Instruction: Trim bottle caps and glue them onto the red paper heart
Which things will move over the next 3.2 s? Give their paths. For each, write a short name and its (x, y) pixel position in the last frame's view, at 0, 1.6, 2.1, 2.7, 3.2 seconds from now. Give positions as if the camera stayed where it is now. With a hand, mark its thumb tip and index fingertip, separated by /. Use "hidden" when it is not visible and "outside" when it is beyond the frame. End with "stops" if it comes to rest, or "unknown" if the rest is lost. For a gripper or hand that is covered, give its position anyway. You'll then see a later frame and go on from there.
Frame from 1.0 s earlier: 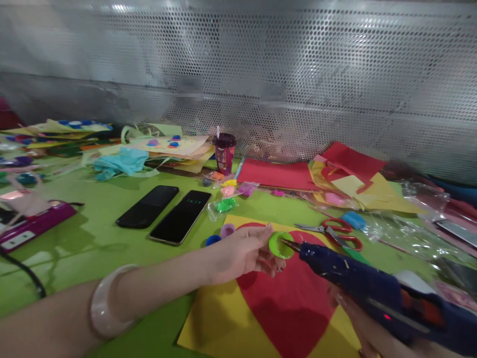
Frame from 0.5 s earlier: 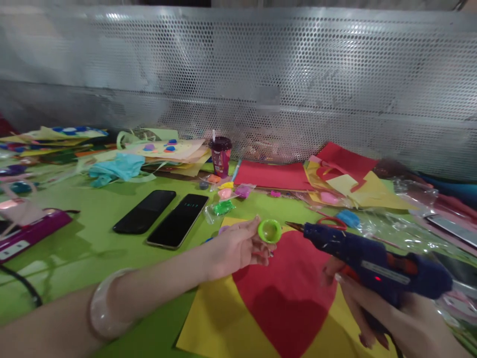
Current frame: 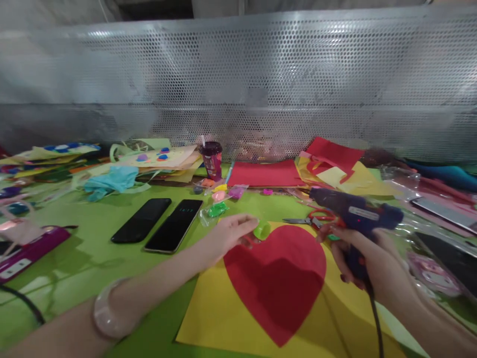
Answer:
green bottle cap: (262, 231) (258, 222) (269, 246) stops
dark blue glue gun: (359, 219) (365, 203) (386, 207) stops
left hand: (260, 221)/(260, 227) (258, 226)/(259, 215) (271, 251)/(270, 238) (274, 252)/(272, 245) (260, 245)/(276, 247)
right hand: (329, 222)/(326, 242) (354, 214)/(350, 222) (352, 213)/(345, 220) stops

